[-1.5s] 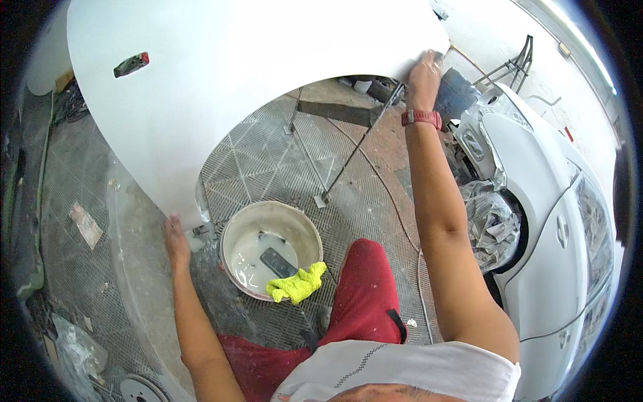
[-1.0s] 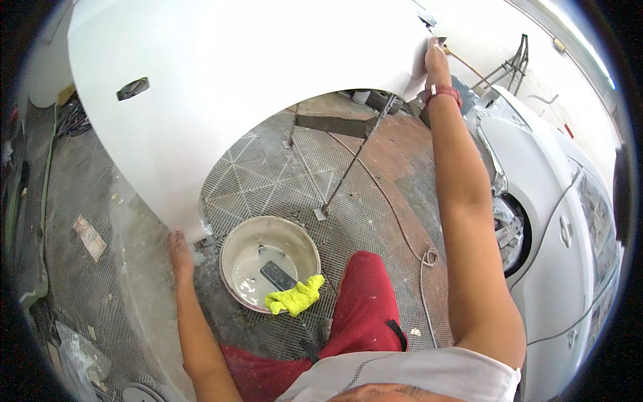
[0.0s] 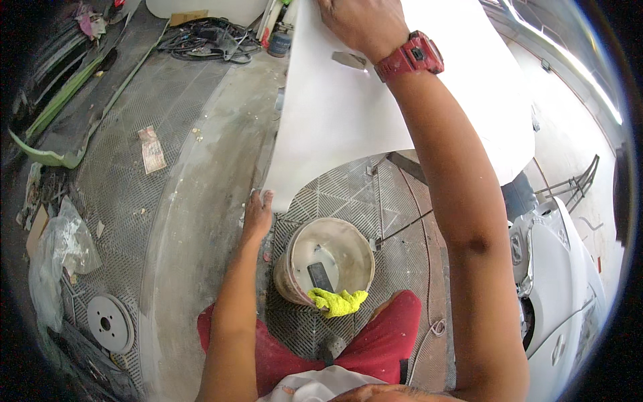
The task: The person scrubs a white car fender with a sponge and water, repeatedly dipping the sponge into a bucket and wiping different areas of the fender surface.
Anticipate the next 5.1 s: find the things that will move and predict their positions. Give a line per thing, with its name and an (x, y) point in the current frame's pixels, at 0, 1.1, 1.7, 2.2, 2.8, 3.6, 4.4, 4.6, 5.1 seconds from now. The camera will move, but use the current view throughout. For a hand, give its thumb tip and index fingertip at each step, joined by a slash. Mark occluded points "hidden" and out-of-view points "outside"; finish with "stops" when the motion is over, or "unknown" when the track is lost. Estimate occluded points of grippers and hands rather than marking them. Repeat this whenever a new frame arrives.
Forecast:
dark gray sanding sponge: hidden (317, 257) (323, 256) (144, 302) hidden (408, 18) (418, 32) (388, 33) (434, 22)
left hand: (270, 191)/(256, 191) (281, 209)/(260, 190) (296, 275)/(273, 270) (151, 231)/(162, 202) unknown
right hand: outside (318, 266)/(314, 259) (331, 258)/(325, 255) (484, 224)/(463, 199) (491, 353)/(489, 351) (547, 147)/(541, 137) (488, 74)/(484, 87) (490, 74)/(487, 86) (490, 71)/(490, 84)

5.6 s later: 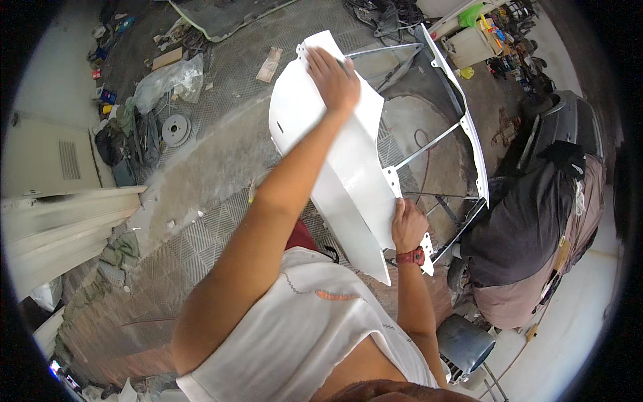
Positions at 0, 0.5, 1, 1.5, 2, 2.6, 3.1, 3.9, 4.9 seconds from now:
dark gray sanding sponge: (335, 64) hidden hidden hidden hidden (275, 192) (235, 237) (207, 166) (338, 125)
left hand: (349, 64)/(317, 51) (351, 74)/(346, 44) (337, 59)/(331, 55) (364, 74)/(356, 74) (327, 51)/(329, 46) (262, 188)/(271, 175) (230, 242)/(232, 223) (161, 183)/(175, 164) (308, 53)/(323, 58)
right hand: (401, 199)/(404, 210) (397, 199)/(401, 209) (394, 197)/(398, 207) (392, 196)/(395, 206) (391, 195)/(393, 206) (391, 189)/(398, 191) (316, 242)/(326, 230) (205, 162)/(216, 157) (338, 121)/(351, 126)

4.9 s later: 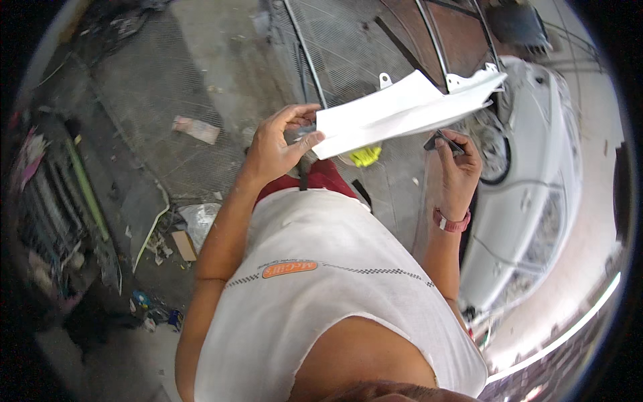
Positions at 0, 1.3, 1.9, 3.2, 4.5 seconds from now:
dark gray sanding sponge: (442, 144) (369, 111) (391, 226) (380, 123) (366, 132)
left hand: (322, 137)/(316, 111) (333, 149)/(325, 135) (335, 135)/(345, 99) (388, 107)/(370, 125) (388, 107)/(372, 124)
right hand: (437, 141)/(442, 128) (376, 125)/(374, 109) (381, 217)/(390, 220) (365, 112)/(381, 122) (356, 121)/(366, 132)

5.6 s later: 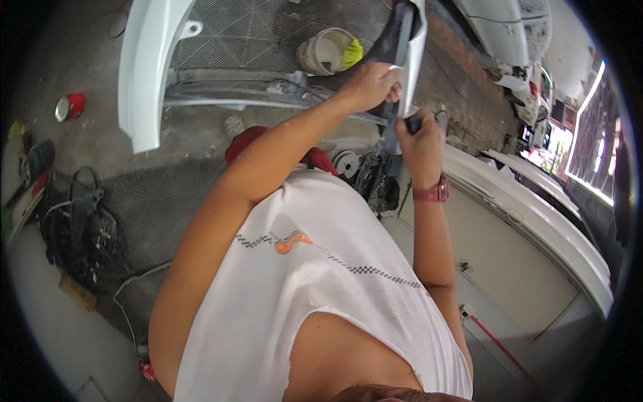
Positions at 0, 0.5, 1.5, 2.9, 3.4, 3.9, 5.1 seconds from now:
dark gray sanding sponge: (413, 124) (430, 132) (424, 89) (445, 46) (422, 9) hidden hidden
left hand: (402, 71)/(397, 88) (397, 107)/(387, 101) (387, 63)/(393, 78) (384, 65)/(390, 79) (385, 65)/(391, 78) (387, 63)/(394, 79) (383, 76)/(385, 92)
right hand: (401, 113)/(416, 118) (412, 132)/(429, 126) (411, 69)/(425, 77) (455, 35)/(448, 37) (437, 26)/(426, 9) (427, 53)/(408, 36) outside

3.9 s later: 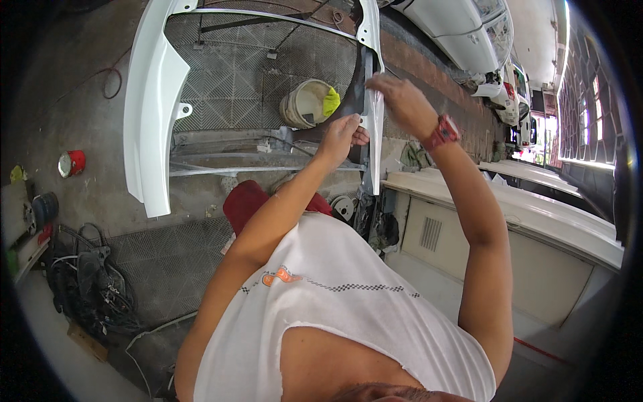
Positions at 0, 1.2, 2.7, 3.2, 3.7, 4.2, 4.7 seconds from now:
dark gray sanding sponge: hidden hidden (423, 161) (421, 110) (376, 37) (373, 41) (420, 57)
left hand: (355, 113)/(365, 126) (353, 127)/(359, 141) (407, 154)/(413, 136) (352, 27)/(340, 15) (360, 35)/(352, 34) (360, 36)/(353, 35) (365, 38)/(346, 27)
right hand: (388, 97)/(369, 85) outside (424, 160)/(426, 151) (415, 105)/(417, 97) (369, 39)/(376, 36) (368, 44)/(375, 42) (417, 49)/(415, 45)

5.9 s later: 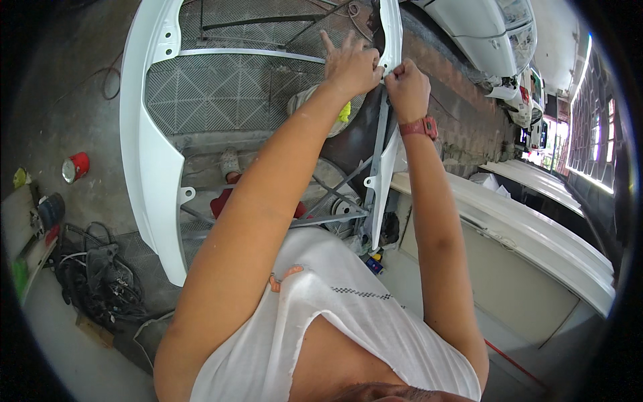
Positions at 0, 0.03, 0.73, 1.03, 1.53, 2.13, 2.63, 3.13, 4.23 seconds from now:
dark gray sanding sponge: (395, 73) (395, 73) (392, 80) (392, 79) (393, 67) (397, 58) outside outside (395, 83)
right hand: (390, 78)/(398, 77) (390, 76)/(398, 76) (387, 74)/(394, 74) (386, 75)/(395, 75) (388, 70)/(395, 69) (390, 54)/(397, 54) outside outside (388, 74)/(395, 74)

